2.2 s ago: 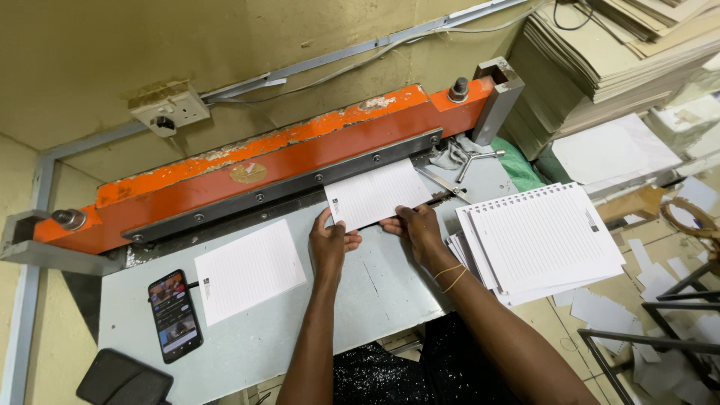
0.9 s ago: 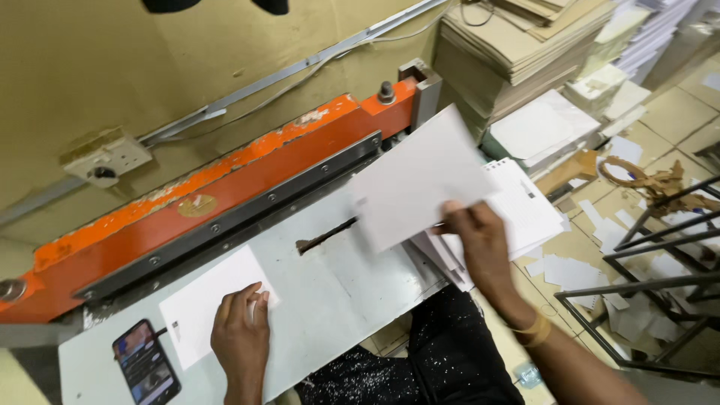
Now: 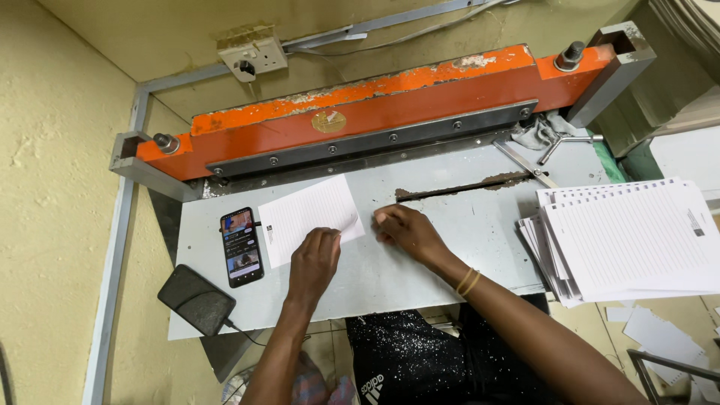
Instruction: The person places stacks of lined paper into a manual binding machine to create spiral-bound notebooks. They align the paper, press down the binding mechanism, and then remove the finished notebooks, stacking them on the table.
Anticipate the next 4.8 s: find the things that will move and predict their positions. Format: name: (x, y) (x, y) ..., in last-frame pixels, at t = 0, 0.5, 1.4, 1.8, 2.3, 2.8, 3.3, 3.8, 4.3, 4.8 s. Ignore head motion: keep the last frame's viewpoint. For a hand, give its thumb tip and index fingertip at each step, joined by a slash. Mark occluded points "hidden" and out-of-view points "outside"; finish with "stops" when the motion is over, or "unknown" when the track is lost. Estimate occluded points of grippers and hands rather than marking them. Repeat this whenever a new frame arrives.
thin batch of lined paper: (309, 216) (359, 230) (441, 248) (445, 197) (448, 165) (450, 163) (449, 165) (673, 156) (637, 240) (637, 240)
thin batch of lined paper: hidden (319, 224) (319, 224) (319, 224) (319, 224) (319, 224) (319, 224) (324, 222) (405, 275) (434, 297)
left hand: (338, 238)/(337, 234) (317, 240)/(296, 227) (403, 252)/(398, 251) (412, 196)/(394, 192) (402, 191)/(395, 183) (404, 188)/(397, 176) (403, 187)/(396, 173) (312, 214)/(296, 200) (387, 267)/(374, 245) (388, 303)/(392, 285)
right hand: (380, 215)/(373, 215) (388, 217)/(384, 216) (476, 267)/(477, 264) (473, 225)/(465, 239) (472, 183)/(466, 187) (473, 181)/(469, 184) (470, 180)/(468, 184) (667, 214)/(658, 233) (506, 322)/(485, 311) (479, 300)/(487, 293)

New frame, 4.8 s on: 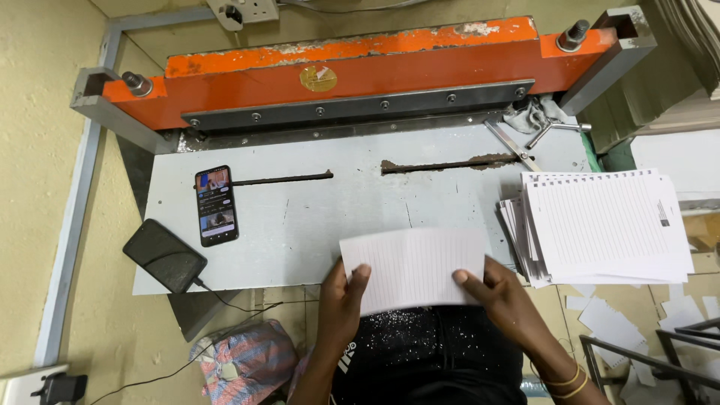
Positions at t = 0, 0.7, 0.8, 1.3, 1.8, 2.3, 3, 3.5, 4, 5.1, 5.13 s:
thin batch of lined paper: (413, 269) (430, 241) (431, 231) (437, 172) (436, 140) (439, 140) (440, 139) (646, 203) (625, 217) hidden hidden
left hand: (367, 270)/(373, 255) (390, 232)/(387, 231) (392, 232)/(388, 232) (399, 166)/(389, 162) (391, 160)/(381, 149) (395, 155)/(384, 138) (391, 154)/(379, 139) (382, 223)/(384, 210) (413, 230)/(417, 220) (449, 230)/(446, 210) (434, 231)/(433, 210)
right hand: (457, 273)/(464, 268) (455, 244)/(456, 243) (454, 240)/(457, 240) (459, 204)/(448, 214) (457, 160)/(450, 166) (458, 158)/(454, 164) (463, 153)/(459, 160) (649, 278)/(612, 230) (542, 270)/(573, 232) (552, 223)/(551, 192) (539, 223)/(534, 190)

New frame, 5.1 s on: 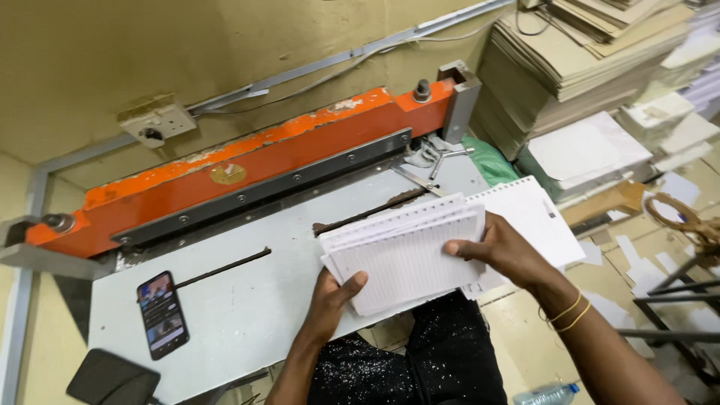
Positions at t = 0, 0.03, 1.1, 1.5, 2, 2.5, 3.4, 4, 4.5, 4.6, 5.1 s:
thick stack of punched lined paper: (405, 256) (393, 258) (322, 278) (314, 301) (325, 264) (342, 268) (354, 277) (345, 294) (365, 342) (359, 338) (355, 267)
left hand: (367, 276)/(367, 257) (354, 280)/(357, 260) (298, 264)/(291, 249) (271, 284)/(274, 261) (290, 303)/(264, 265) (326, 294)/(303, 269) (341, 303)/(310, 271) (298, 315)/(286, 292) (351, 363)/(352, 342) (347, 351)/(346, 327) (349, 286)/(326, 263)
right hand: (440, 246)/(442, 219) (431, 249)/(428, 220) (397, 297)/(358, 261) (368, 320)/(350, 282) (359, 274)/(374, 218) (371, 277)/(386, 261) (378, 296)/(385, 251) (386, 298)/(389, 289) (399, 341)/(398, 328) (376, 347)/(384, 316) (359, 289)/(367, 296)

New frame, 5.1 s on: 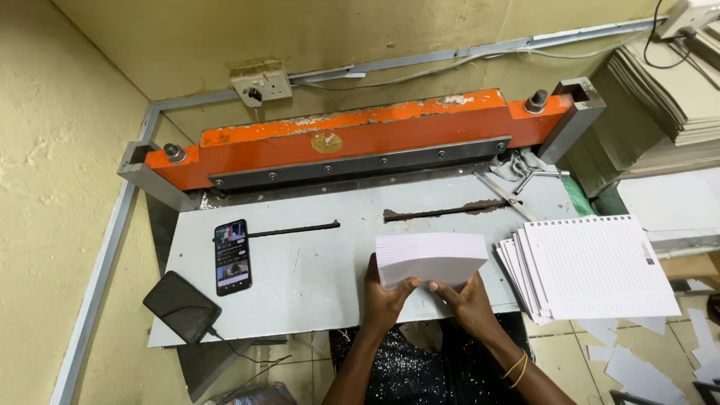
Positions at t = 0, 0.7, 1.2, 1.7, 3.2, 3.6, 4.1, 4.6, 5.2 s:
thick stack of punched lined paper: (431, 259) (328, 256) stops
thick stack of punched lined paper: (600, 268) (600, 268) (600, 268) (601, 258) (425, 263) (429, 276) (458, 250) (460, 265) (446, 323)
left hand: (421, 276)/(398, 248) (330, 268)/(312, 265) (300, 267)/(282, 270) (568, 256)/(515, 251) (400, 236)/(391, 216) (389, 242)/(389, 224) (418, 266)/(390, 226) (436, 279)/(415, 253) (429, 347)/(428, 330)
right hand: (427, 281)/(430, 291) (425, 307)/(443, 274) (551, 319)/(552, 295) (560, 303)/(560, 280) (495, 307)/(451, 264) (493, 319)/(461, 280) (486, 265)/(498, 224) (480, 291)/(492, 268) (523, 361)/(514, 337)

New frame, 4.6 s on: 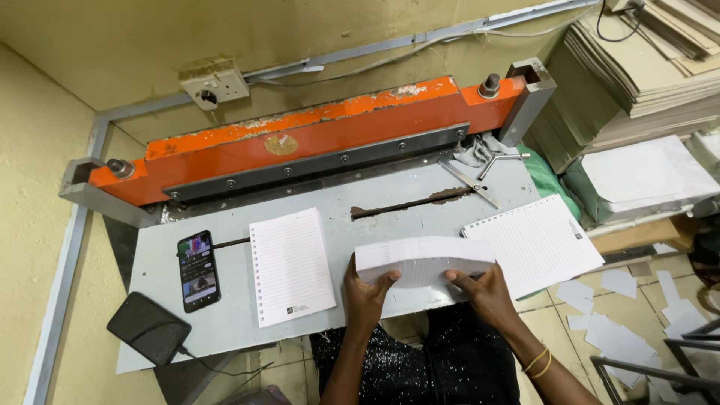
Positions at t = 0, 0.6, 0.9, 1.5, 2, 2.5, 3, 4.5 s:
thick stack of punched lined paper: (424, 260) (416, 320) (398, 307) (286, 267) stops
thick stack of punched lined paper: (538, 243) (538, 243) (538, 243) (538, 243) (531, 235) (425, 278) (429, 255) (428, 248)
left hand: (401, 276)/(379, 252) (401, 343)/(400, 326) (374, 333)/(368, 307) (265, 283)/(266, 269) (354, 308)/(368, 303) (391, 278)/(385, 252) (407, 275)/(372, 224) (403, 262)/(369, 228)
right hand: (448, 281)/(459, 257) (491, 346)/(483, 323) (430, 327)/(416, 317) (439, 314)/(450, 259) (550, 281)/(506, 257) (461, 276)/(499, 217) (458, 273)/(465, 211) (455, 267)/(466, 240)

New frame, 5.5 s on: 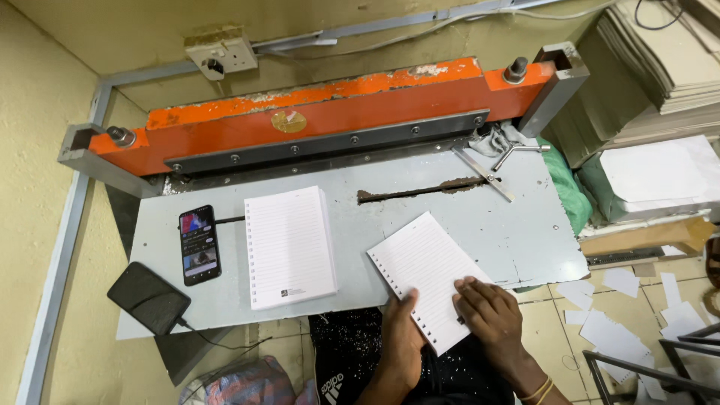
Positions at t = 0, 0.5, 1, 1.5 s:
thick stack of punched lined paper: (430, 279) (409, 309) (288, 245) (289, 245)
left hand: (406, 296)/(406, 278) (381, 320)/(389, 299) (263, 254)/(260, 242) (262, 331)/(265, 319)
right hand: (460, 301)/(457, 296) (452, 306)/(442, 297) (329, 245)/(325, 248) (273, 177)/(289, 180)

